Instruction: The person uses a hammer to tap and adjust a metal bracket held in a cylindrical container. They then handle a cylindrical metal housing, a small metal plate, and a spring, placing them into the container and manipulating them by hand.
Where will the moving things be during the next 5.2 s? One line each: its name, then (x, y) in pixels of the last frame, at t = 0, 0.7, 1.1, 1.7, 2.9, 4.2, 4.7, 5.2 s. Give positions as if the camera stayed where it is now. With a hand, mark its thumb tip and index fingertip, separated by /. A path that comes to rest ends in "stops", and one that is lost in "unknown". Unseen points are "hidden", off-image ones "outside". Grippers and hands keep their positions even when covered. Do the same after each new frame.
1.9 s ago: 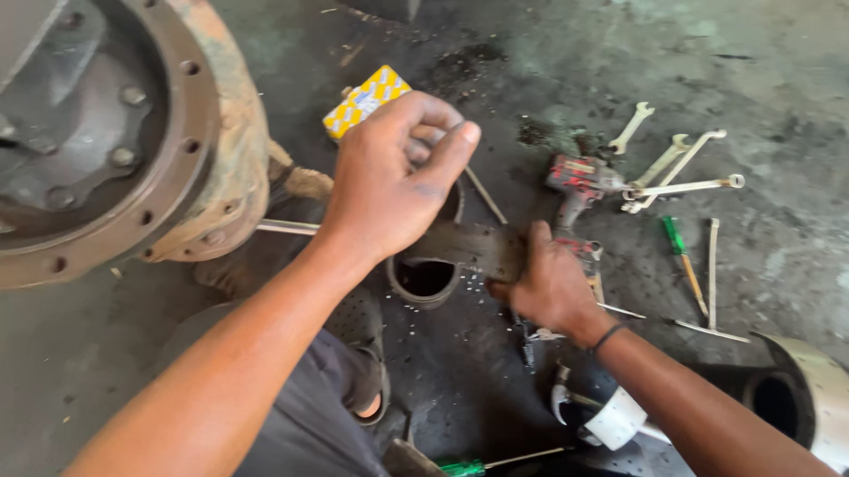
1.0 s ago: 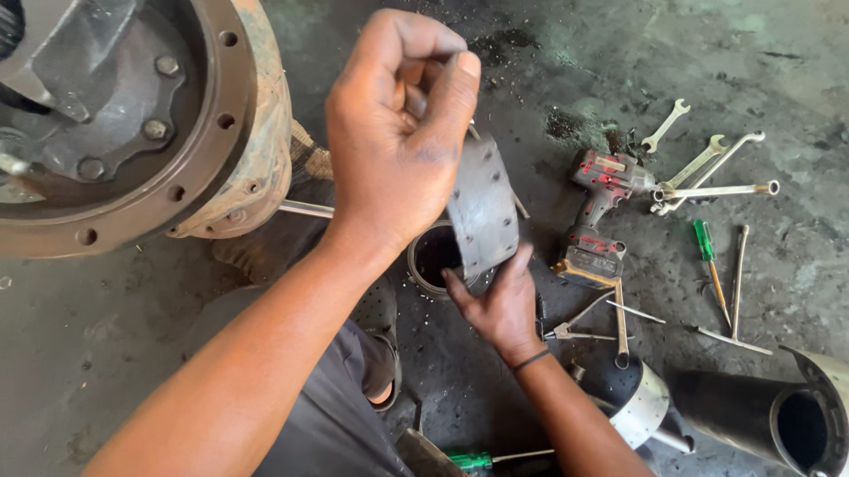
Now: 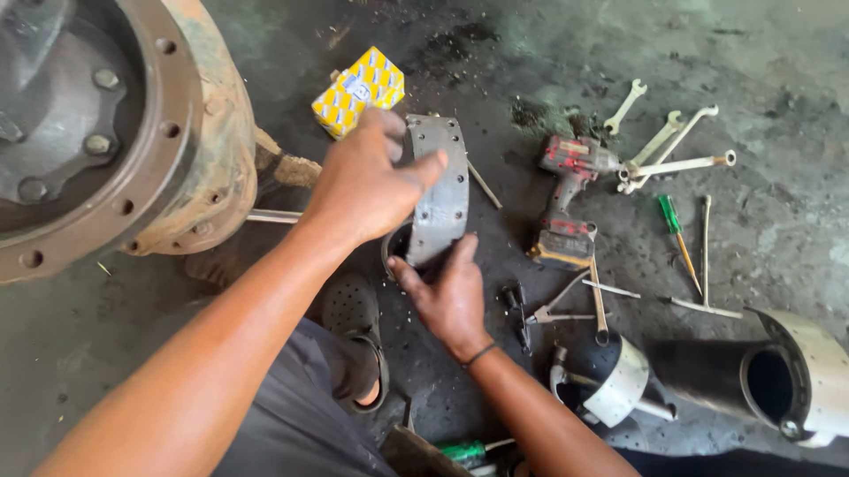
curved perforated brake lining plate: (438, 188) (441, 254) (432, 253) (420, 219) (416, 237) (423, 233) hidden hidden
claw hammer: (597, 388) (597, 388) (617, 382) (518, 284) (456, 244) (462, 233) (472, 269) (517, 309)
short hollow metal cylinder: (409, 252) (409, 252) (409, 252) (409, 252) (409, 252) (409, 252) (409, 252) (415, 236)
small silver brake shoe: (618, 384) (618, 384) (618, 384) (574, 356) (590, 366) stops
left hand: (438, 155)/(398, 132) (432, 223)/(402, 202) (425, 228)/(401, 214) (438, 263)/(396, 228) (431, 253)/(401, 220) (422, 226)/(399, 209) (398, 239)/(378, 207) (415, 243)/(407, 274)
right hand: (394, 263)/(450, 253) (441, 302)/(445, 285) (568, 357)/(577, 348) (519, 289)/(520, 270) (462, 257)/(484, 258) (462, 240)/(482, 250) (471, 277)/(494, 279) (501, 309)/(515, 323)

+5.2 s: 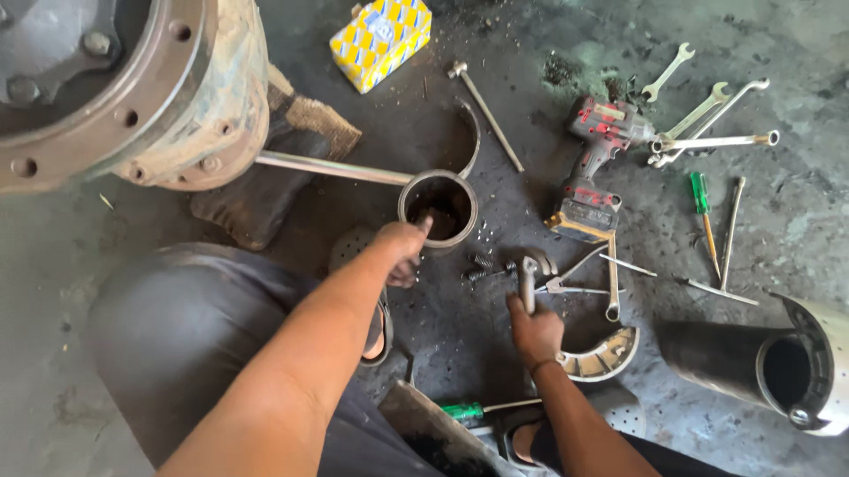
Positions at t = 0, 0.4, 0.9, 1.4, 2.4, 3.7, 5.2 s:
claw hammer: (528, 298) (524, 328) (498, 337) (494, 346) (507, 343) (512, 361) (512, 361)
short hollow metal cylinder: (438, 211) (445, 229) (461, 267) (457, 285) (513, 226) (568, 204) (568, 204)
pair of black coil springs: (488, 270) (488, 270) (488, 270) (488, 270) (488, 270) (520, 297) outside
left hand: (428, 220)/(416, 251) (424, 244)/(410, 270) (432, 271)/(411, 290) (421, 292)/(410, 292) (482, 214)/(462, 226) (410, 266)/(394, 235) (615, 226)/(656, 118)
right hand: (510, 296)/(521, 311) (503, 325)/(521, 342) (485, 343)/(508, 341) (467, 342)/(476, 338) (470, 341)/(479, 337) (517, 310)/(516, 302) (695, 208)/(682, 177)

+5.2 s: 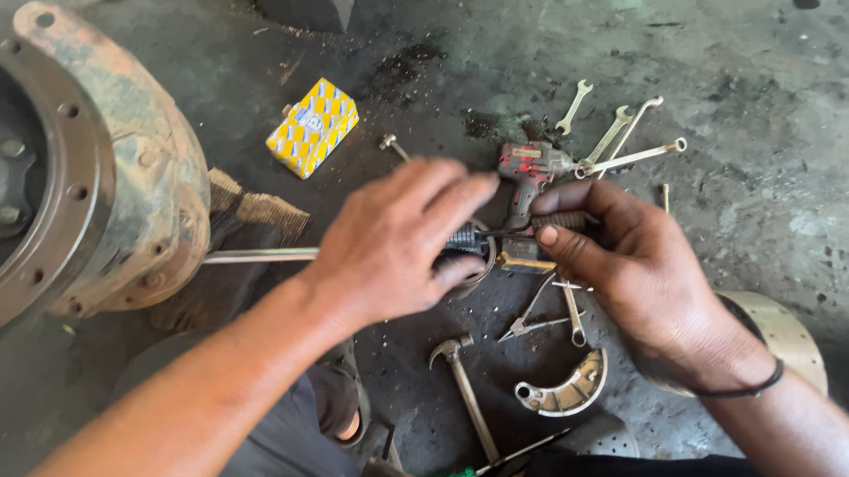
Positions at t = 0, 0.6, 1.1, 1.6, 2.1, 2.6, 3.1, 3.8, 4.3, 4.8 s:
pair of black coil springs: (511, 231) (531, 239) (518, 246) (501, 242) (502, 244) (495, 273) (498, 265) (517, 229) (511, 208) (480, 185)
left hand: (479, 266)/(476, 183) (493, 276)/(468, 237) (488, 297)/(501, 246) (465, 272)/(477, 235) (468, 276)/(465, 237) (468, 310)/(478, 283) (489, 303)/(484, 271) (490, 264)/(478, 221) (485, 210)/(488, 188) (494, 184)/(504, 198)
right hand: (548, 236)/(539, 211) (568, 173)/(565, 209) (546, 183)/(565, 210) (507, 240)/(551, 250) (497, 247)/(550, 259) (511, 237)/(555, 262) (523, 229)/(568, 248) (555, 178)/(582, 216) (547, 202)/(528, 246) (498, 264)/(499, 263)

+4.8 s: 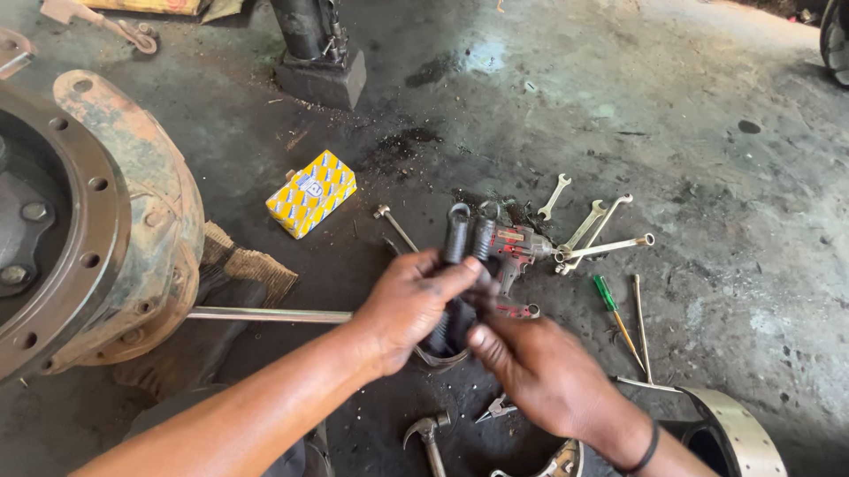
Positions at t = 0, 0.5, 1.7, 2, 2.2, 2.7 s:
pair of black coil springs: (464, 272) (481, 295) (483, 294) (462, 273) (452, 270) (426, 317)
left hand: (477, 266)/(485, 278) (489, 300)/(479, 319) (485, 306)/(464, 312) (463, 284)/(453, 294) (456, 273)/(451, 285) (433, 322)/(431, 328)
right hand: (478, 340)/(479, 337) (523, 304)/(507, 255) (571, 256)/(565, 261) (559, 274)/(548, 263) (553, 273)/(549, 284) (582, 262)/(579, 287)

